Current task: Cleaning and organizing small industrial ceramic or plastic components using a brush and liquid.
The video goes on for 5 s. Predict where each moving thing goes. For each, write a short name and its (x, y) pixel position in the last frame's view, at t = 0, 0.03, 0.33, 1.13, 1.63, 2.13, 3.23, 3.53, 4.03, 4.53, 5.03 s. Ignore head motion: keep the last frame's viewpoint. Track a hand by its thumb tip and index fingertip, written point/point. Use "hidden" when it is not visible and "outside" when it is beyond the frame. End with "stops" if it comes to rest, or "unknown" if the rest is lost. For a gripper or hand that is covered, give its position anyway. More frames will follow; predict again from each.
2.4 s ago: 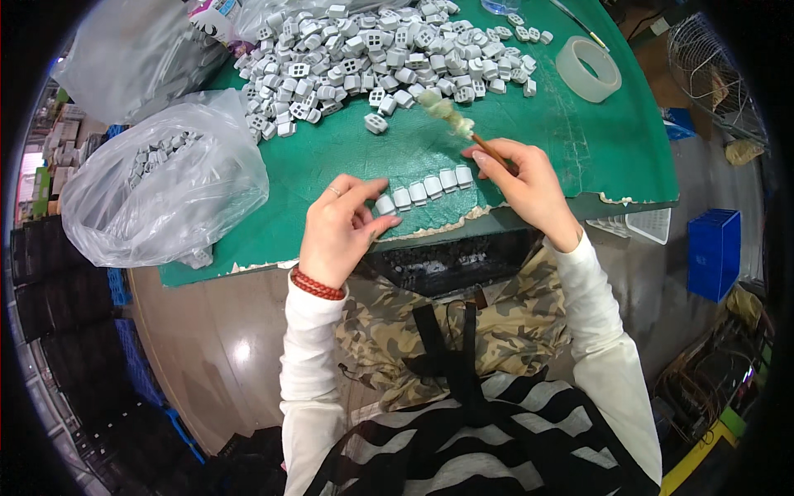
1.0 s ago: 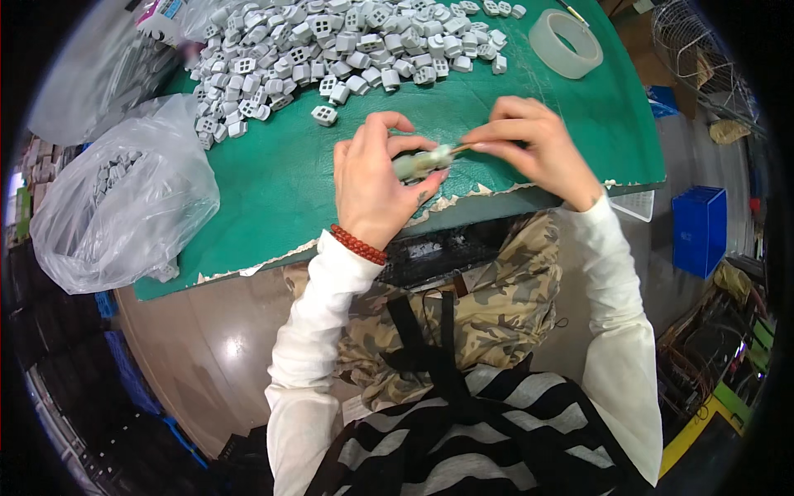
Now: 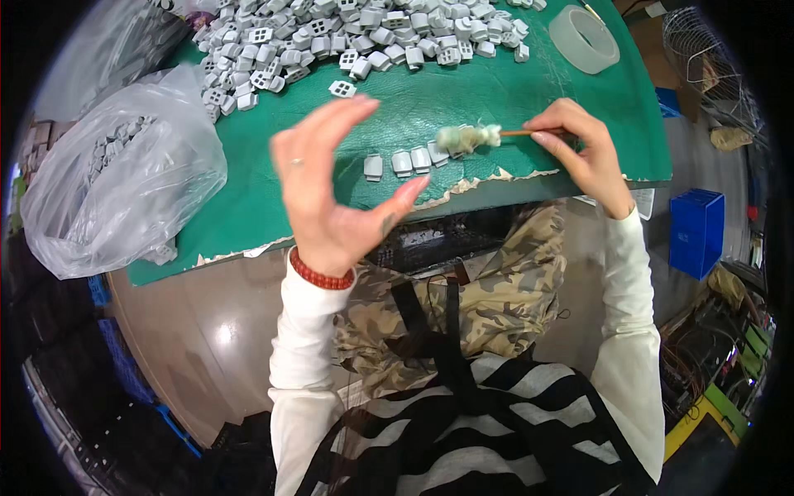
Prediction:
wooden stick with cloth swab: (489, 135) (486, 138) (477, 143) (412, 156) (465, 125) (479, 126) (473, 2) (449, 24) (444, 33) (335, 67) (444, 88)
small grey ceramic component: (373, 166) (373, 166) (388, 173) (386, 180) (387, 171) (403, 209) hidden hidden hidden hidden hidden
small grey ceramic component: (402, 162) (402, 162) (402, 162) (402, 162) (402, 162) (418, 201) hidden hidden hidden hidden hidden
small grey ceramic component: (421, 157) (421, 157) (421, 157) (421, 157) (421, 157) (435, 193) hidden hidden hidden hidden hidden
small grey ceramic component: (438, 154) (438, 154) (438, 154) (438, 154) (438, 154) (452, 188) hidden hidden hidden hidden hidden
small grey ceramic component: (451, 139) (451, 139) (451, 139) (451, 139) (451, 139) (468, 178) hidden hidden hidden hidden hidden
small grey ceramic component: (463, 131) (463, 131) (463, 131) (463, 131) (463, 131) (486, 176) hidden hidden hidden hidden hidden
small grey ceramic component: hidden hidden hidden hidden hidden hidden (342, 94) (404, 145) (396, 148) stops
small grey ceramic component: hidden hidden hidden hidden hidden hidden hidden hidden hidden (275, 100) (414, 137)
small grey ceramic component: hidden hidden hidden hidden hidden hidden hidden (458, 59) (458, 58) (446, 91) (433, 128)
small grey ceramic component: (342, 89) (342, 89) (342, 89) (342, 89) (342, 89) (342, 89) (342, 89) (342, 89) (342, 89) (342, 89) (462, 128)
left hand: (432, 183)/(356, 89) (419, 184)/(358, 93) (415, 182)/(390, 115) (412, 175)/(375, 130) (412, 174)/(374, 127) (420, 232)/(428, 177) (356, 110)/(341, 77) (401, 148)/(403, 128) (376, 135)/(365, 110) (307, 95)/(285, 80) (309, 131)/(305, 101)
right hand: (536, 134)/(530, 124) (534, 139)/(528, 130) (524, 145)/(518, 134) (481, 145)/(469, 132) (515, 124)/(511, 118) (499, 176)/(495, 169) (467, 54)/(474, 39) (452, 71)/(459, 50) (449, 67)/(455, 48) (358, 109)/(366, 76) (461, 122)/(467, 121)

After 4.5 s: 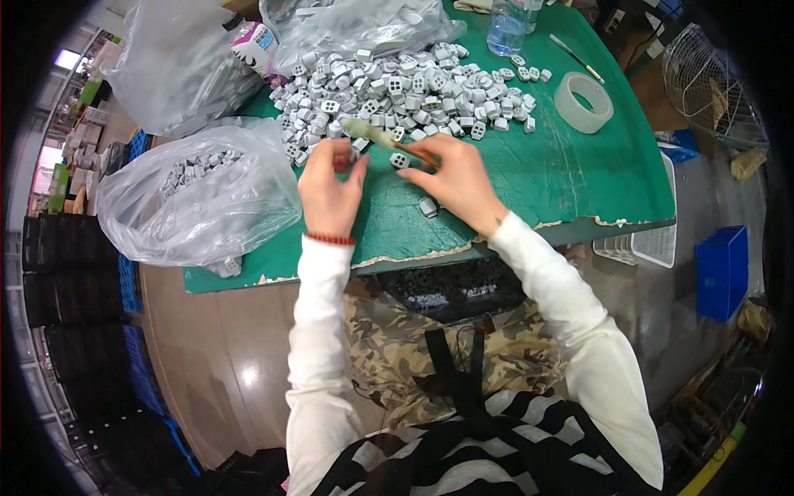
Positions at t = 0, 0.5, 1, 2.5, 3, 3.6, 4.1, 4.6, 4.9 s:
wooden stick with cloth swab: (386, 139) (470, 157) (421, 165) (478, 154) (466, 139) (443, 171) (473, 95) (451, 167) (493, 143)
small grey ceramic component: (344, 161) (442, 196) stops
small grey ceramic component: (466, 161) (456, 190) (456, 190) (456, 190) (456, 190) (458, 187) (459, 195) stops
small grey ceramic component: (399, 160) (478, 190) hidden (499, 177) (492, 173) (471, 190) (473, 199) stops
small grey ceramic component: hidden hidden hidden hidden hidden hidden (475, 128) (469, 160) (497, 167)
left hand: (364, 159)/(348, 145) (364, 188)/(363, 164) (326, 177)/(337, 153) (431, 216)/(422, 182) (420, 212)/(416, 184) (429, 221)/(426, 191) (412, 223)/(411, 195) (430, 223)/(425, 183) (436, 215)/(431, 178)
right hand: (403, 173)/(409, 147) (483, 186)/(489, 185) (444, 189)/(440, 183) (489, 194)/(498, 168) (488, 189)/(505, 164) (466, 207)/(466, 180) (474, 132)/(488, 125) (479, 177)/(494, 168) (496, 182)/(505, 164)

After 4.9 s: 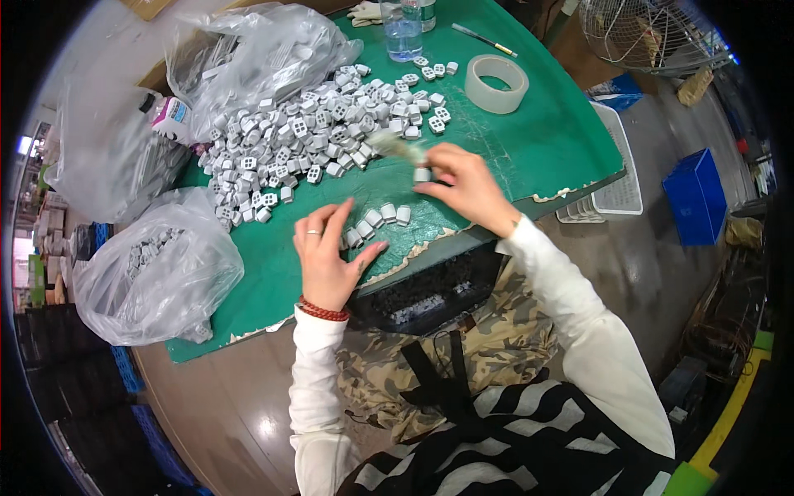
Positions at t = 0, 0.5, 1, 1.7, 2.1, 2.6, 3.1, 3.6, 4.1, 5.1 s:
wooden stick with cloth swab: (412, 153) (389, 198) (401, 162) (422, 153) (403, 161) (392, 170) (396, 156) (396, 170) (435, 149) (446, 197)
small grey ceramic component: (373, 218) (370, 214) (369, 212) (369, 212) (369, 212) (369, 212) (369, 212) (384, 216) (392, 221) hidden
small grey ceramic component: (388, 212) (385, 214) (384, 211) (384, 211) (384, 211) (384, 211) (384, 211) (395, 211) (405, 214) (405, 214)
small grey ceramic component: (422, 175) (410, 211) (406, 198) (410, 198) (409, 199) (410, 197) (411, 192) (418, 196) (428, 202) (428, 202)
small grey ceramic component: hidden hidden (263, 215) (334, 248) (334, 248) (334, 248) (340, 245) (319, 240) stops
small grey ceramic component: hidden hidden hidden (287, 193) (292, 226) (308, 253) stops
left hand: (374, 239)/(357, 206) (370, 243)/(353, 217) (272, 221)/(256, 209) (287, 206)/(274, 189) (296, 238)/(282, 225) (342, 264)/(317, 244) (364, 240)/(347, 208) (397, 224)/(393, 201) (413, 224)/(399, 189) (436, 215)/(413, 179)
right hand: (425, 190)/(429, 170) (408, 228)/(409, 205) (405, 204)/(403, 177) (418, 193)/(423, 183) (415, 204)/(449, 194) (412, 211)/(408, 185) (409, 205)/(405, 178) (420, 213)/(413, 189) (445, 195)/(465, 184) (481, 187)/(481, 181)

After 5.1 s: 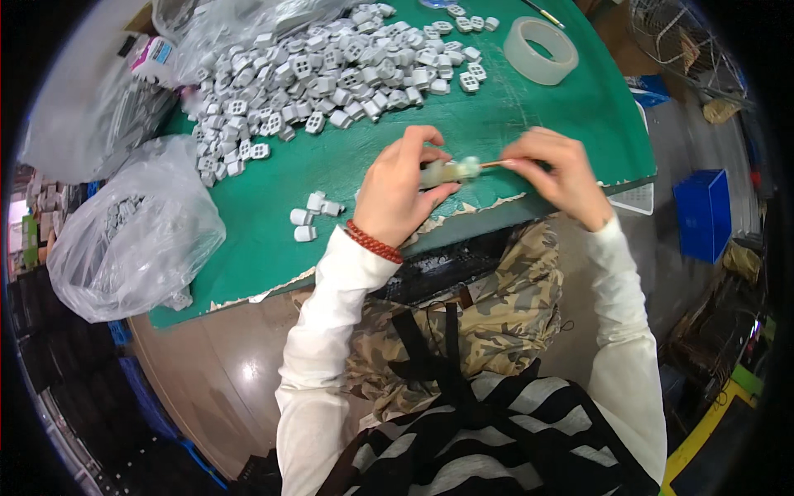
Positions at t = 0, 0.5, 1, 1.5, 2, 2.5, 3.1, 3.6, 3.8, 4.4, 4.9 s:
wooden stick with cloth swab: (469, 167) (460, 167) (492, 160) (462, 163) (483, 172) (460, 173) (439, 177) (436, 107) (417, 164) (391, 117) (359, 102)
small grey ceramic component: (433, 174) (433, 174) (433, 174) (433, 174) (433, 174) (433, 174) (433, 174) (433, 174) (441, 200) hidden hidden
small grey ceramic component: (452, 172) (452, 172) (452, 172) (452, 172) (452, 172) (452, 172) (452, 172) (452, 172) (455, 213) hidden hidden
small grey ceramic component: (333, 208) (333, 208) (333, 208) (333, 208) (333, 208) (333, 208) (333, 208) (333, 208) (333, 208) (340, 197) (345, 190)
small grey ceramic component: hidden hidden hidden hidden hidden hidden hidden hidden (358, 200) (358, 200) (362, 174)
left hand: (455, 186)/(435, 142) (453, 188)/(431, 141) (457, 185)/(438, 141) (456, 187)/(430, 136) (427, 191)/(413, 140) (388, 214)/(366, 163) (404, 197)/(381, 159) (421, 218)/(407, 160) (441, 242)/(433, 196) (343, 214)/(336, 192) (331, 228)/(292, 190)
right hand: (510, 163)/(511, 156) (500, 162)/(501, 155) (525, 156)/(525, 149) (509, 156)/(508, 150) (522, 172)/(521, 165) (507, 171)/(504, 166) (488, 167)/(485, 161) (476, 132)/(462, 141) (463, 183)/(452, 185) (384, 200)/(410, 175) (359, 179)/(391, 153)

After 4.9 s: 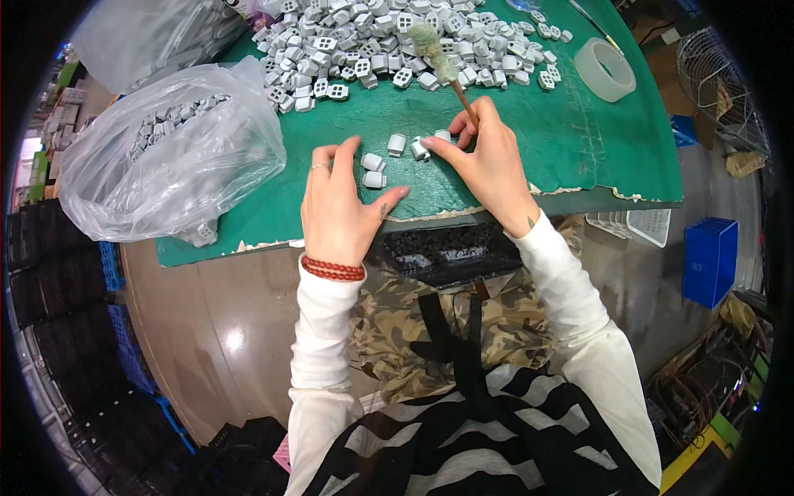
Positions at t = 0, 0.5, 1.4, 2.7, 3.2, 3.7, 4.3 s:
wooden stick with cloth swab: (447, 71) (414, 86) (425, 90) (481, 171) (510, 169) (519, 153) (478, 169)
small grey ceramic component: (373, 162) (378, 153) (385, 147) (385, 147) (385, 147) (385, 147) hidden
small grey ceramic component: (375, 180) (362, 159) (370, 155) hidden (451, 170) (420, 179) (421, 180)
small grey ceramic component: (442, 136) (441, 138) (439, 141) hidden hidden (488, 168) hidden
left hand: (390, 187)/(362, 138) (376, 169)/(376, 140) (383, 166)/(371, 123) (477, 186)/(463, 134) (478, 180)/(465, 128) (465, 209)/(407, 90) (440, 189)/(408, 140)
right hand: (430, 144)/(467, 125) (427, 158)/(438, 132) (432, 157)/(444, 130) (520, 177)/(524, 170) (543, 172)/(548, 168) (554, 165)/(551, 160) (519, 167)/(517, 162)

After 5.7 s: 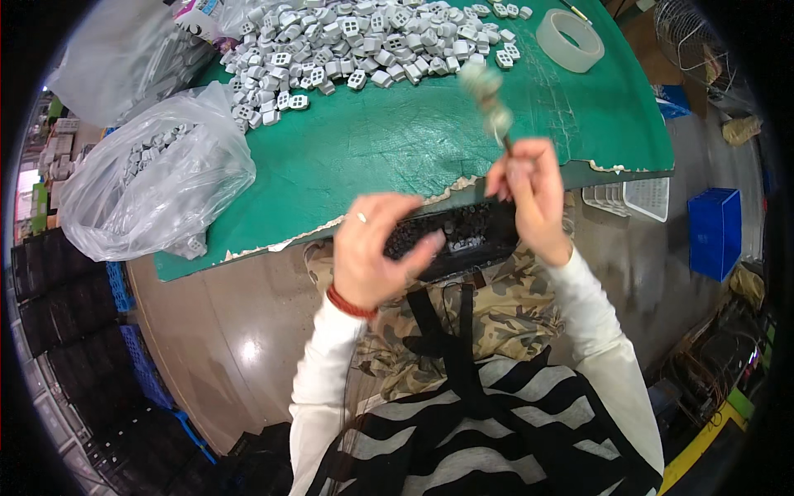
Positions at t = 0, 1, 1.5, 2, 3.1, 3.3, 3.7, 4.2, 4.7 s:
wooden stick with cloth swab: (498, 122) (377, 69) (391, 111) (387, 99) (420, 90) (391, 116) (401, 131) (465, 147) (419, 148)
small grey ceramic component: hidden (298, 104) (349, 162) (366, 155) (372, 154) (371, 152) (381, 166) (414, 153) hidden
small grey ceramic component: hidden (403, 91) (423, 127) (404, 142) (403, 143) (402, 143) (413, 155) hidden hidden
small grey ceramic component: hidden hidden hidden hidden (343, 150) (354, 157) (365, 173) (399, 158) hidden
small grey ceramic component: hidden hidden hidden hidden (435, 128) (418, 141) (429, 152) hidden hidden
left hand: (430, 235)/(416, 201) (298, 113)/(288, 99) (339, 162)/(344, 154) (380, 172)/(364, 129) (338, 166)/(331, 140) (366, 173)/(357, 141) (380, 188)/(372, 157) (434, 168)/(408, 121) (432, 167)/(400, 128)
right hand: (504, 169)/(503, 167) (405, 95)/(403, 76) (429, 137)/(411, 114) (408, 152)/(404, 107) (440, 137)/(438, 114) (421, 152)/(414, 128) (431, 161)/(425, 133) (503, 148)/(498, 143) (457, 147)/(450, 140)

